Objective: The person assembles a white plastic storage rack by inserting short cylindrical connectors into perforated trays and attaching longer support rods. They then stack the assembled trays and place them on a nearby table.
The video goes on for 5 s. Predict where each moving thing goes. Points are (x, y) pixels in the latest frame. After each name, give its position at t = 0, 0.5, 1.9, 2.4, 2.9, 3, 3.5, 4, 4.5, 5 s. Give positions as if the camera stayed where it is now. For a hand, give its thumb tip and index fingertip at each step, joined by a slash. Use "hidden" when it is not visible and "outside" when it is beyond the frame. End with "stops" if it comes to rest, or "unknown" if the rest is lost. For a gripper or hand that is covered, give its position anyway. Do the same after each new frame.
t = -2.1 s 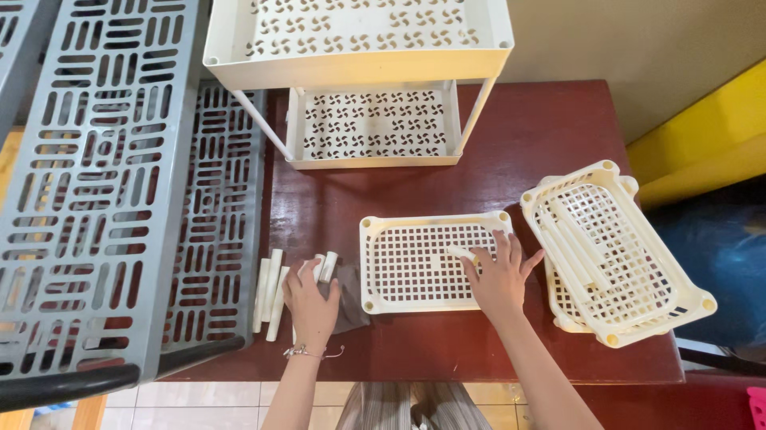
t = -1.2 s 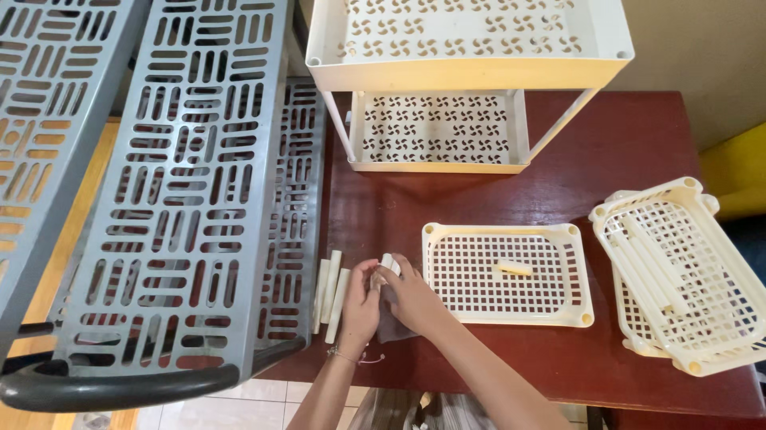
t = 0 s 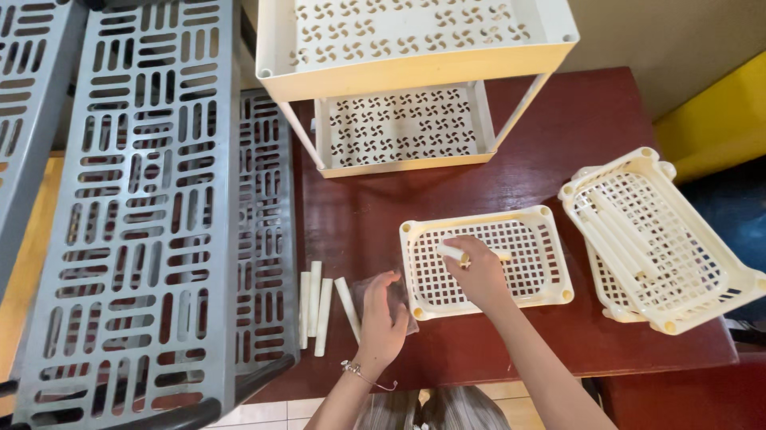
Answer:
bunch of short white connectors: (452, 253) (471, 258) (487, 277) stops
bunch of long white rods: (321, 307) (321, 307) (328, 283) (381, 279) (458, 274) (475, 267) (490, 235) (469, 256) (483, 249) (499, 245)
left hand: (400, 307)/(394, 278) (415, 310)/(411, 284) (345, 307)/(305, 273) (375, 295)/(360, 253) (452, 318)/(442, 259) (467, 318)/(457, 261) (495, 290)/(511, 273) (468, 287)/(480, 274) (473, 275)/(454, 235) (438, 268)/(407, 240)
right hand: (445, 258)/(445, 240) (466, 273)/(465, 257) (346, 307)/(346, 278) (377, 289)/(379, 264) (446, 284)/(453, 256) (466, 282)/(474, 244) (504, 249)/(493, 227) (485, 247)/(465, 236) (499, 266)/(491, 227) (540, 261)/(560, 224)

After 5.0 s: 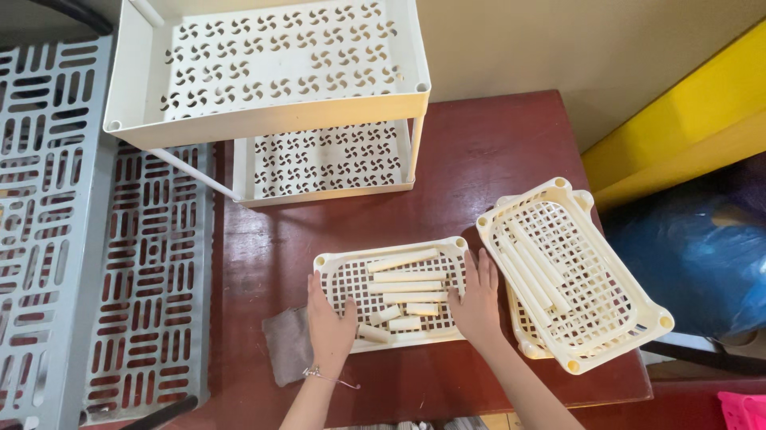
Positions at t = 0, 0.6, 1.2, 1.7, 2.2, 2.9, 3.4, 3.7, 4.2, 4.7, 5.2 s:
bunch of long white rods: (406, 278) (406, 278) (391, 264) (390, 265) (390, 268) (414, 275) (414, 275) (414, 275) (414, 275) (414, 275) hidden
cream lattice tray holding rods: (571, 274) (571, 274) (571, 274) (571, 274) (571, 274) (571, 274) (571, 274) (571, 274) (557, 267) (487, 267) (402, 293)
left hand: (349, 299)/(316, 272) (339, 289)/(324, 262) (356, 277)/(348, 257) (349, 275)/(346, 253) (350, 277)/(350, 258) (376, 296)/(354, 265) (364, 289)/(338, 261) (410, 293)/(390, 258) (422, 303)/(409, 270) (363, 270)/(365, 251) (319, 309)/(330, 301)
right hand: (452, 288)/(469, 251) (461, 301)/(459, 258) (427, 297)/(429, 250) (429, 294)/(426, 246) (428, 302)/(427, 260) (446, 303)/(444, 265) (471, 303)/(476, 268) (598, 285)/(626, 259) (635, 298)/(638, 285) (568, 253)/(564, 234) (461, 257)/(479, 225)

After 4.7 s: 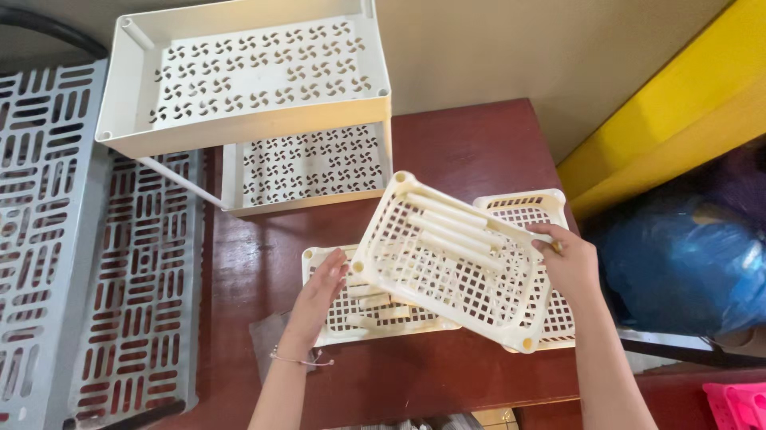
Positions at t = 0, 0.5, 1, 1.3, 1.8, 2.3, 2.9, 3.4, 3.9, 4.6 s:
cream lattice tray holding rods: (455, 260) (375, 289) (369, 284) (364, 284) (359, 284) stops
empty cream lattice tray: (539, 260) (539, 260) (539, 260) (539, 260) (539, 260) (539, 260) (539, 260) (520, 236) (397, 253) (365, 268)
left hand: (337, 270)/(341, 252) (298, 310)/(310, 303) (312, 314)/(308, 316) (308, 312)/(297, 298) (305, 287)/(285, 259) (303, 262)/(302, 240) (333, 272)/(307, 241) (354, 265)/(342, 240) (307, 260)/(298, 240) (313, 295)/(311, 276)
right hand: (533, 243)/(529, 226) (434, 253)/(451, 221) (445, 264)/(455, 244) (444, 266)/(453, 244) (446, 272)/(452, 230) (445, 272)/(453, 230) (476, 274)/(499, 240) (490, 266)/(489, 239) (407, 320)/(383, 294) (432, 263)/(436, 231)

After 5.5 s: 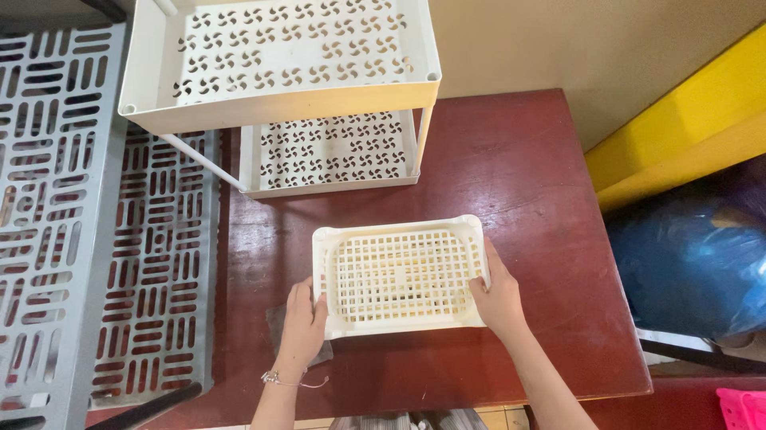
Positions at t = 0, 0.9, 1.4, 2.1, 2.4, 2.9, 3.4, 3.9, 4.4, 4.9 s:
empty cream lattice tray: (401, 276) (398, 279) (415, 291) (586, 403) outside outside outside outside outside outside
left hand: (323, 297)/(320, 277) (334, 281)/(302, 251) (351, 287)/(351, 277) (526, 360)/(526, 345) (658, 419)/(653, 411) outside outside/(729, 426) outside/(744, 428) (695, 384)/(681, 350) (440, 283)/(411, 247)
right hand: (477, 278)/(487, 236) (468, 280)/(484, 251) (490, 329)/(491, 307) outside outside outside outside outside outside (619, 395)/(644, 361)

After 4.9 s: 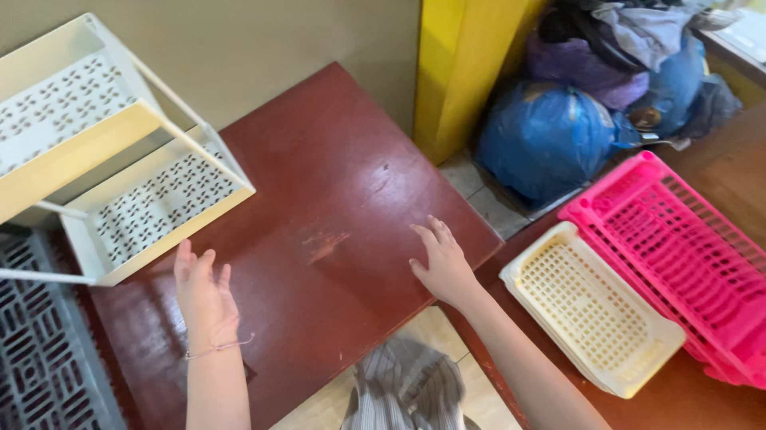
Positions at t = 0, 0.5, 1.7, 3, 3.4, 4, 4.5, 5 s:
white two-tier rack with pinwheel holes: (102, 161) (102, 161) (109, 175) (227, 224) (224, 228) stops
left hand: (210, 256)/(184, 242) (34, 295)/outside outside (47, 385)/(94, 350) (49, 398)/(88, 355) (75, 406)/(119, 378) (73, 404)/(123, 391) (49, 408)/(125, 372)
right hand: (413, 262)/(414, 226) (260, 231)/(251, 183) (193, 174)/(200, 123) (332, 198)/(337, 183) (305, 223)/(320, 184) (104, 372)/(83, 350) (95, 373)/(109, 356) (91, 375)/(107, 359)

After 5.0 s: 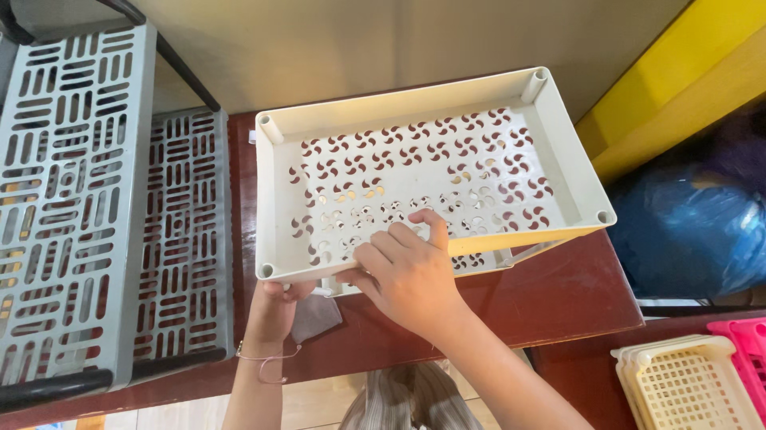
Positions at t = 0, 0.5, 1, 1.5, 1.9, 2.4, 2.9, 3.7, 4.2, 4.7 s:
left hand: (264, 278)/(303, 273) (267, 288)/(297, 289) (292, 279)/(249, 254) (470, 263)/(468, 221) (542, 239)/(536, 219) (558, 229)/(539, 231) (555, 230)/(540, 233) (562, 220)/(538, 227) (568, 222)/(543, 223) (546, 233)/(554, 197)
right hand: (344, 273)/(370, 266) (342, 273)/(368, 263) (361, 272)/(365, 242) (529, 226)/(562, 193) (610, 214)/(576, 191) (595, 223)/(555, 205) (589, 223)/(560, 212) (599, 217)/(562, 202) (605, 221)/(552, 211) (599, 212)/(572, 203)

